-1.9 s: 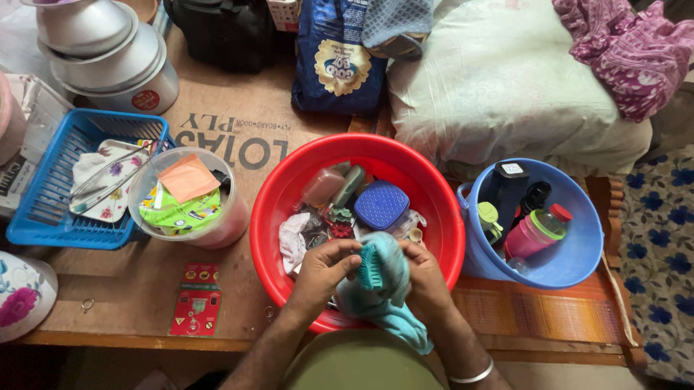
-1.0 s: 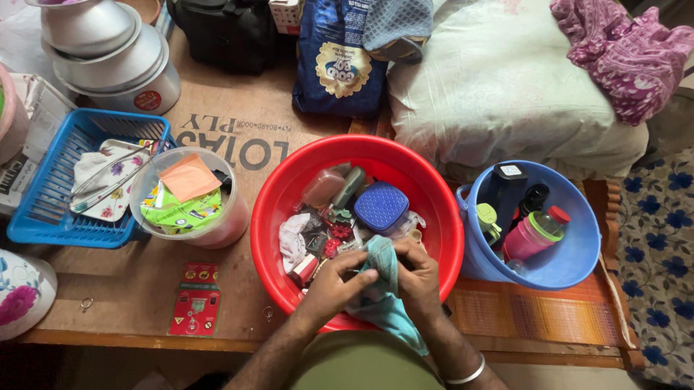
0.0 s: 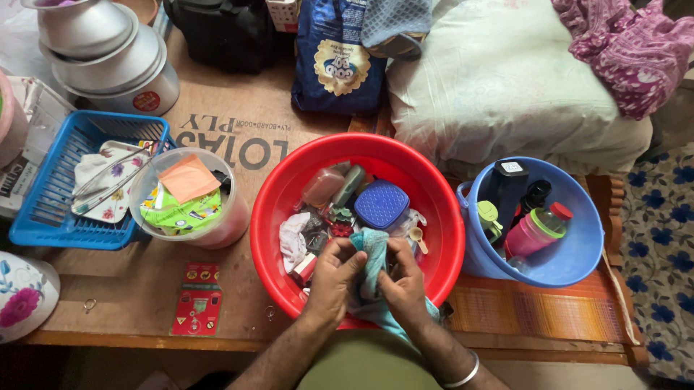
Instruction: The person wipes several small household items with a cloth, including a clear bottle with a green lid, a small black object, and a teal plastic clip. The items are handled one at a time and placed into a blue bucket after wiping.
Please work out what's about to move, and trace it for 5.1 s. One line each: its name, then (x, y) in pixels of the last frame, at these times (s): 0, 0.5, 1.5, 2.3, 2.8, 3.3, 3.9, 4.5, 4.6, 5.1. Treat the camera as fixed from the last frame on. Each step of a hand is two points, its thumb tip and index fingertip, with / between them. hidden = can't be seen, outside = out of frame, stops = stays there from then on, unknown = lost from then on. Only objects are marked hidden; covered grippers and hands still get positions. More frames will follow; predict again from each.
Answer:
teal plastic clip: (359, 244) (398, 259) (372, 257) (362, 257) (447, 240) (521, 212) stops
light blue wiping cloth: (375, 280) (387, 289) (388, 290) (375, 291) (395, 300) (423, 309) (416, 280) (409, 278) (407, 277) (388, 280)
small black object with metallic side: hidden hidden hidden hidden hidden hidden (310, 214) (316, 224) (316, 222) (351, 243)
left hand: (367, 257)/(364, 247) (385, 268)/(391, 252) (373, 266)/(377, 242) (366, 254)/(373, 244) (464, 249)/(455, 224) (519, 220)/(510, 204) (317, 223)/(319, 221) (321, 242)/(320, 241) (322, 243)/(321, 243) (341, 254)/(352, 249)
right hand: (377, 265)/(380, 243) (412, 247)/(401, 240) (393, 257)/(386, 252) (388, 277)/(388, 284) (370, 300)/(374, 301) (370, 301)/(368, 285) (468, 260)/(446, 247) (458, 252)/(432, 244) (457, 253)/(430, 245) (387, 280)/(384, 258)

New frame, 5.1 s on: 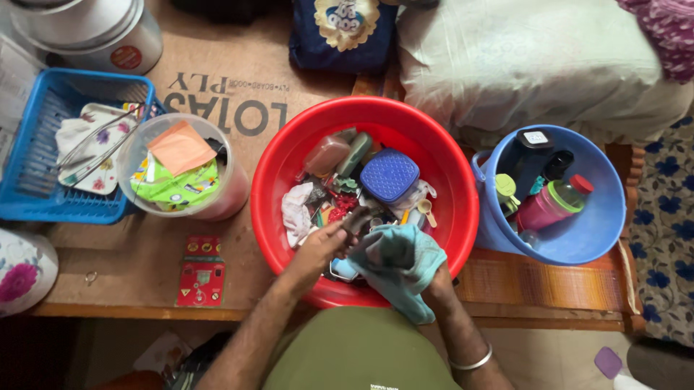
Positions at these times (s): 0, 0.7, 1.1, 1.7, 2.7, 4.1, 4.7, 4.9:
light blue wiping cloth: (397, 263) (408, 268) (411, 266) (435, 276) (407, 296) (419, 288) (432, 292) (451, 288)
small black object with metallic side: (356, 222) (380, 255) (391, 273) (400, 274) (387, 275) (388, 269) (384, 273) (381, 277)
left hand: (345, 234)/(357, 227) (378, 286)/(380, 229) (392, 297)/(395, 242) (399, 307)/(401, 245) (380, 308)/(394, 244) (382, 291)/(404, 246) (349, 254)/(401, 246) (343, 249)/(405, 250)
right hand: (396, 263)/(392, 240) (399, 272)/(395, 260) (407, 258)/(396, 252) (448, 255)/(428, 249) (397, 298)/(390, 286) (402, 288)/(402, 282) (436, 287)/(434, 275) (455, 290)/(463, 273)

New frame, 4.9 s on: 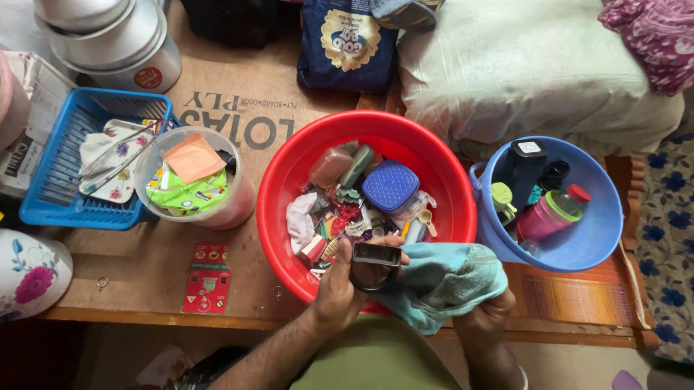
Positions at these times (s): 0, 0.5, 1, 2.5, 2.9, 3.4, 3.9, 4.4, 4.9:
light blue wiping cloth: (445, 282) (415, 272) (423, 272) (430, 294) (411, 295) (411, 285) (445, 297) (403, 283) (443, 276)
small black object with metallic side: (375, 264) (377, 284) (379, 278) (376, 270) (374, 273) (373, 281) (380, 275) stops
left hand: (340, 238)/(399, 242) (371, 250)/(404, 250) (371, 251)/(399, 246) (342, 241)/(405, 253) (361, 263)/(398, 245) (366, 251)/(401, 247) (356, 242)/(412, 262) (363, 252)/(389, 243) (352, 244)/(399, 253)
right hand: (448, 283)/(456, 266) (383, 293)/(387, 270) (388, 278)/(392, 266) (403, 311)/(408, 293) (391, 317)/(396, 287) (396, 300)/(398, 271) (425, 311)/(429, 276) (388, 302)/(387, 277) (454, 275)/(452, 253)

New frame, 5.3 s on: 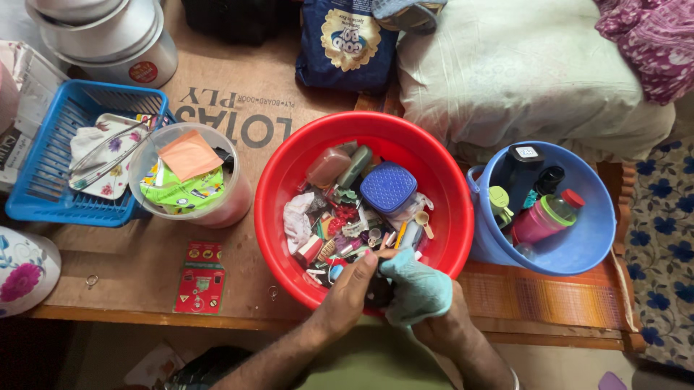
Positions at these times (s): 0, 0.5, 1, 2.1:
light blue wiping cloth: (418, 288) (444, 282) (417, 285) (401, 260)
small black object with metallic side: (381, 284) (384, 273) (384, 275) (378, 240)
left hand: (368, 251)/(406, 256) (363, 248)/(402, 257) (381, 263)/(397, 249) (374, 249)/(383, 230)
right hand: (396, 299)/(394, 272) (438, 284)/(450, 264) (391, 289)/(402, 272) (387, 261)/(392, 244)

